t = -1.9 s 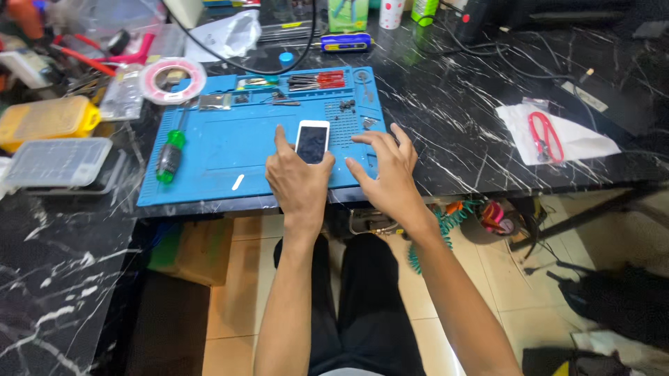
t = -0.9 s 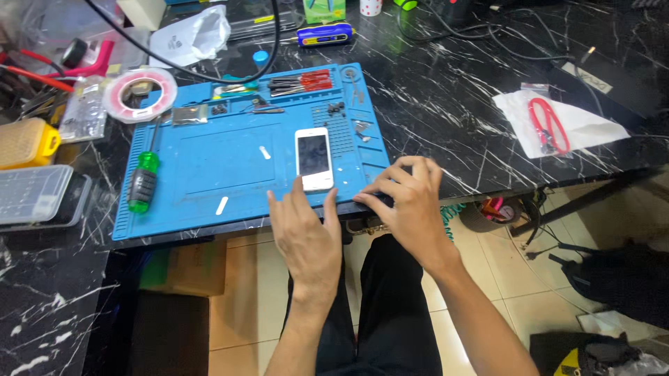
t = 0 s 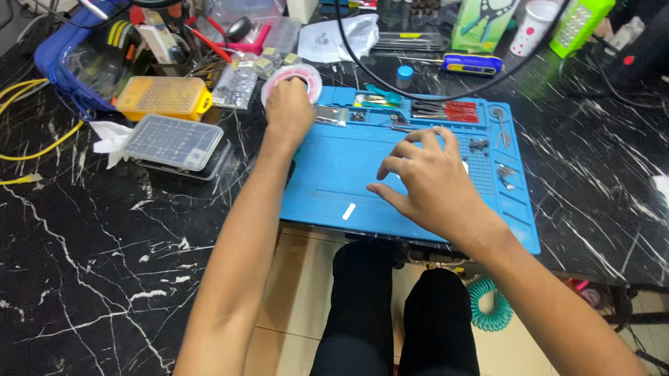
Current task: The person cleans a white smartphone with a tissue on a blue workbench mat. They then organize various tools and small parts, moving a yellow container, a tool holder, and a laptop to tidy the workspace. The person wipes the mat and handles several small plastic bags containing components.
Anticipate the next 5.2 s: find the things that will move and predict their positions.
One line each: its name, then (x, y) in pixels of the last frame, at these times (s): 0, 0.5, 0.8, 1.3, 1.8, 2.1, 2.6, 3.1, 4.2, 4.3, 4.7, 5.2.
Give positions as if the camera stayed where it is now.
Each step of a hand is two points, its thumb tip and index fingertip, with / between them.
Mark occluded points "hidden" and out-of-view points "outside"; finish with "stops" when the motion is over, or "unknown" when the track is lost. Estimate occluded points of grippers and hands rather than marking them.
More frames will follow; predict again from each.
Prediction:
pink and white tape roll: (293, 84) (291, 81) (286, 68) (279, 64) (244, 5) (235, 3) (212, 19) (212, 19) (212, 19) hidden hidden hidden
crumpled white tissue: (110, 141) (110, 141) (110, 141) (110, 141) (110, 141) (110, 141) (110, 141) (7, 226) (97, 231) (176, 196) (479, 173) (619, 194)
left hand: (309, 105)/(300, 94) (300, 104)/(294, 85) (290, 90)/(290, 76) (268, 94)/(275, 73) (261, 92)/(250, 74) (253, 93)/(243, 78) (124, 148)/(127, 105) (13, 241)/outside (138, 215)/(129, 192) (220, 183)/(203, 160) (462, 179)/(459, 163) (605, 213)/(620, 204)
right hand: (379, 186)/(386, 181) (353, 150)/(356, 149) (335, 104)/(340, 96) (303, 66)/(303, 74) (258, 11)/(269, 2) (250, 1)/(253, 6) (235, 61)/(234, 32) (149, 168)/(146, 158) (108, 266)/(41, 228) (193, 222)/(151, 184) (472, 182)/(477, 142) (597, 190)/(604, 160)

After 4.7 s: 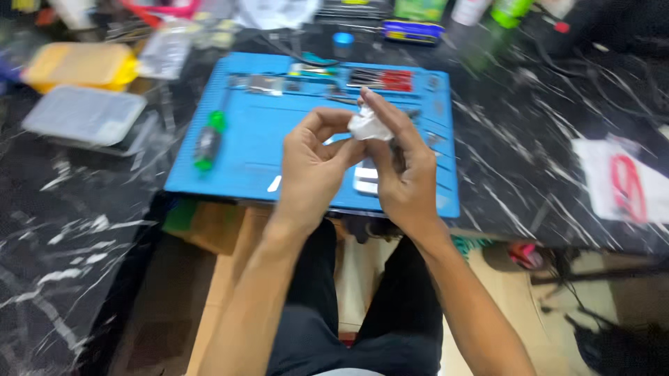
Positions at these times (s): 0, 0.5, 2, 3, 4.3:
crumpled white tissue: (369, 124) (517, 145) outside (421, 144) (286, 175)
flat white tissue sheet: (622, 183) (622, 183) outside (538, 153) (538, 153)
red cable in plastic bag: (626, 184) (626, 184) (531, 113) (516, 134) (516, 134)
green and black screwdriver: (210, 139) (210, 139) (210, 139) (204, 131) (195, 140)
left hand: (365, 135)/(362, 119) (503, 163)/(514, 154) (526, 125)/(515, 135) (232, 142)/(218, 123) (266, 142)/(275, 129)
right hand: (367, 135)/(369, 94) (506, 145)/(514, 115) outside (399, 147)/(403, 134) (286, 193)/(294, 176)

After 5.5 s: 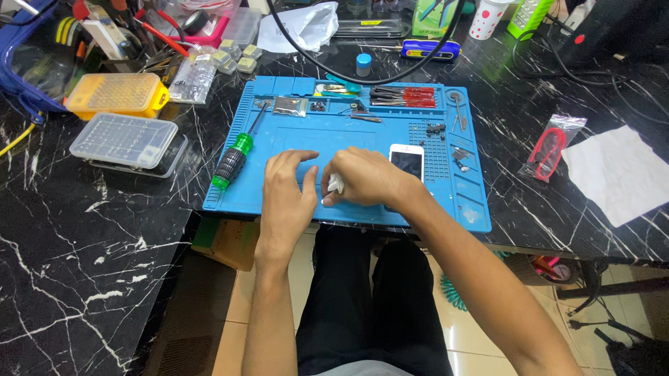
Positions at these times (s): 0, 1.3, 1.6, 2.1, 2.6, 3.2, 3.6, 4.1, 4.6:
crumpled white tissue: (336, 184) (382, 151) (388, 149) (399, 148) (432, 141) (459, 148) (479, 155) (451, 156) (391, 151)
left hand: (313, 168)/(319, 157) (366, 172)/(362, 149) (358, 169)/(356, 149) (354, 170)/(359, 145) (357, 170)/(358, 155) (371, 164)/(360, 152) (377, 168)/(368, 154) (370, 162)/(361, 147) (375, 170)/(365, 152)
right hand: (328, 206)/(329, 187) (376, 162)/(372, 152) (376, 161)/(373, 148) (385, 160)/(380, 147) (411, 150)/(408, 135) (435, 152)/(433, 137) (452, 160)/(453, 149) (428, 157)/(425, 142) (384, 161)/(377, 151)

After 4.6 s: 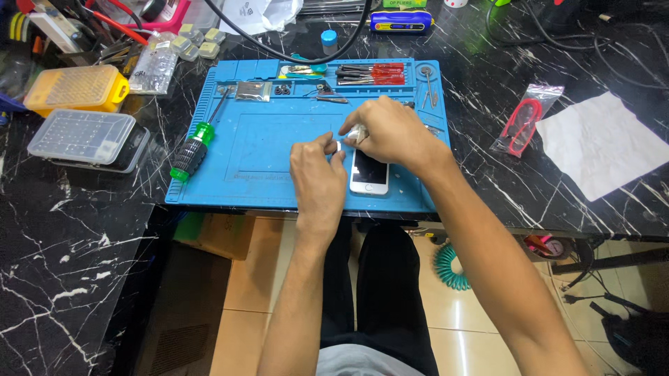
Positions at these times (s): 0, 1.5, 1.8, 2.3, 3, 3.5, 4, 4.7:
crumpled white tissue: (358, 134) (382, 118) (393, 118) (469, 103) (453, 172) (437, 185) (443, 182) (443, 182)
left hand: (342, 154)/(331, 136) (336, 144)/(310, 125) (337, 146)/(324, 136) (344, 137)/(320, 113) (388, 167)/(354, 123) (393, 150)/(370, 127) (390, 122)/(389, 117) (390, 109)/(395, 100)
right hand: (351, 144)/(344, 134) (367, 133)/(363, 118) (376, 129)/(373, 115) (437, 109)/(446, 90) (445, 181)/(460, 150) (440, 189)/(437, 177) (437, 127)/(439, 113) (414, 105)/(412, 97)

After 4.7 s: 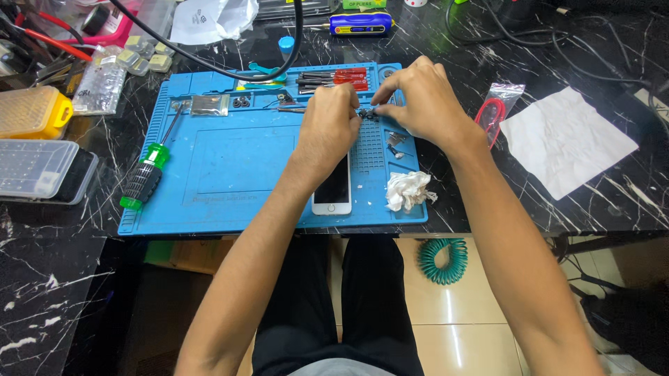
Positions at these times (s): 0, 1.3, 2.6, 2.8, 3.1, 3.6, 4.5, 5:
green and black screwdriver: (144, 175) (144, 175) (144, 175) (144, 175) (149, 165) (99, 197) outside outside
left hand: (352, 117)/(356, 108) (339, 112)/(346, 100) (353, 113)/(351, 94) (301, 123)/(290, 107) (163, 170)/(124, 147) (126, 182)/(83, 166) (150, 115)/(121, 93) (108, 77)/(109, 73)
right hand: (375, 112)/(373, 105) (358, 116)/(368, 110) (364, 104)/(365, 102) (367, 102)/(365, 96) (293, 174)/(293, 150) (167, 214)/(103, 173) outside outside

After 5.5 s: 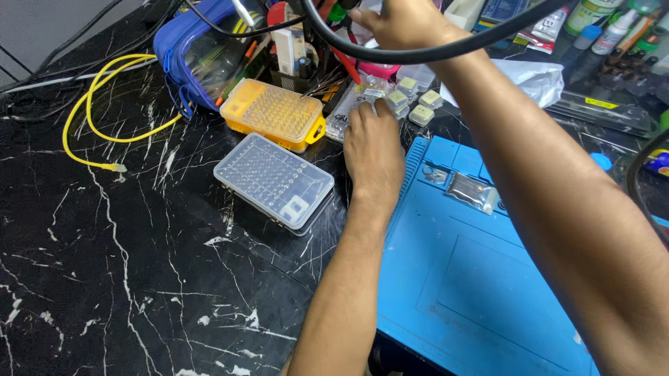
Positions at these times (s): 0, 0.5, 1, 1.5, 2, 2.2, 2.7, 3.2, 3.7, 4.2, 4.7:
green and black screwdriver: (340, 10) outside outside outside outside outside outside outside hidden hidden hidden
grey cable: hidden hidden outside outside outside (433, 4) (10, 343) (23, 223) (107, 75) (58, 78) hidden
left hand: (382, 132)/(380, 107) (376, 129)/(377, 113) (349, 55)/(304, 4) (379, 58)/outside (368, 191)/(439, 147) (343, 227)/(344, 220) outside/(128, 244) outside/(18, 215) (92, 126)/(95, 137) (40, 158)/(92, 163) (247, 258)/(262, 237)
right hand: (353, 12)/outside (373, 80)/(373, 84) outside outside outside/(653, 138) (652, 192)/(656, 223) (187, 346)/(183, 346) (68, 262)/(100, 242) (153, 107)/(158, 111) (64, 125)/(103, 110) (249, 281)/(266, 205)

